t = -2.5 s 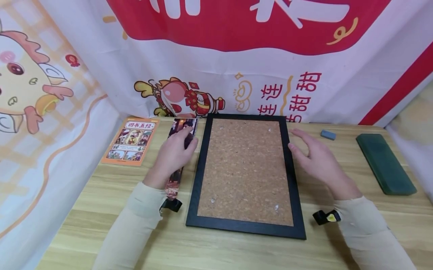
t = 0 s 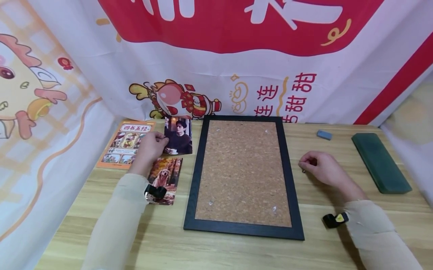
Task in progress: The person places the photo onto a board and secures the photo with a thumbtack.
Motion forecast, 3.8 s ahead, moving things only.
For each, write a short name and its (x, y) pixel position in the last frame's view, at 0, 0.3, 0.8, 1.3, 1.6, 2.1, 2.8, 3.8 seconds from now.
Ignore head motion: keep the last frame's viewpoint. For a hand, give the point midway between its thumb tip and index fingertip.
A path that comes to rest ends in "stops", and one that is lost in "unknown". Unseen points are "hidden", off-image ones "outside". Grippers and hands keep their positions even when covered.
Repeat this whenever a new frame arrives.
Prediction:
photo of a man in a dark sweater: (178, 136) (174, 138) (177, 138) (186, 137) (195, 138) (210, 137) (227, 138) (243, 140)
small metal thumbtack: (300, 164) (300, 163) (300, 163) (299, 161) (296, 157) (293, 155) (283, 152) (265, 138)
left hand: (163, 138) (162, 136) (163, 135) (170, 137) (181, 137) (194, 136) (212, 137) (229, 139)
right hand: (296, 163) (295, 163) (296, 162) (295, 160) (293, 156) (289, 154) (280, 151) (262, 139)

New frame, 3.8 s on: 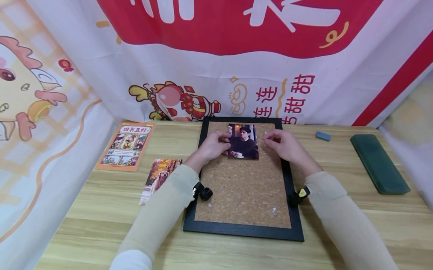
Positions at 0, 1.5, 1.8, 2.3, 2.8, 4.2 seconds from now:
small metal thumbtack: (264, 140) (241, 124) stops
right hand: (261, 140) (239, 126) (239, 126) stops

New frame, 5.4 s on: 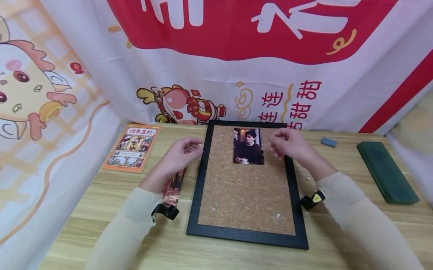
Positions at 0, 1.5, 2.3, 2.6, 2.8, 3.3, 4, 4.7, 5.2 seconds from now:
photo of a golden retriever: (172, 187) (172, 187) (166, 186) (166, 185) (165, 184) (165, 185) (166, 183) (182, 185) (199, 185)
small metal thumbtack: (308, 178) (308, 178) (308, 179) (307, 178) (307, 178) (307, 178) (306, 178) (302, 170) (290, 167)
left hand: (199, 146) (158, 176) (158, 180) (156, 179) (153, 178) (152, 177) (154, 174) (167, 171) (183, 173)
right hand: (266, 139) (309, 170) (304, 176) (303, 177) (303, 178) (305, 178) (304, 175) (298, 169) (287, 167)

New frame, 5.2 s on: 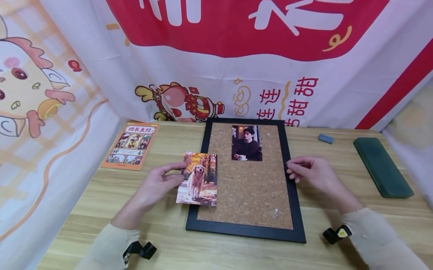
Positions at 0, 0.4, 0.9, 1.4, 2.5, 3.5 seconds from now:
photo of a golden retriever: (198, 178) (213, 183) (229, 186) (239, 188) (245, 189) (246, 189)
small metal thumbtack: (288, 164) (278, 161) (266, 161) (257, 162) (245, 165) (246, 166)
left hand: (182, 170) (197, 174) (212, 177) (223, 181) (230, 183) (230, 183)
right hand: (285, 163) (274, 162) (263, 161) (255, 163) (241, 165) (243, 165)

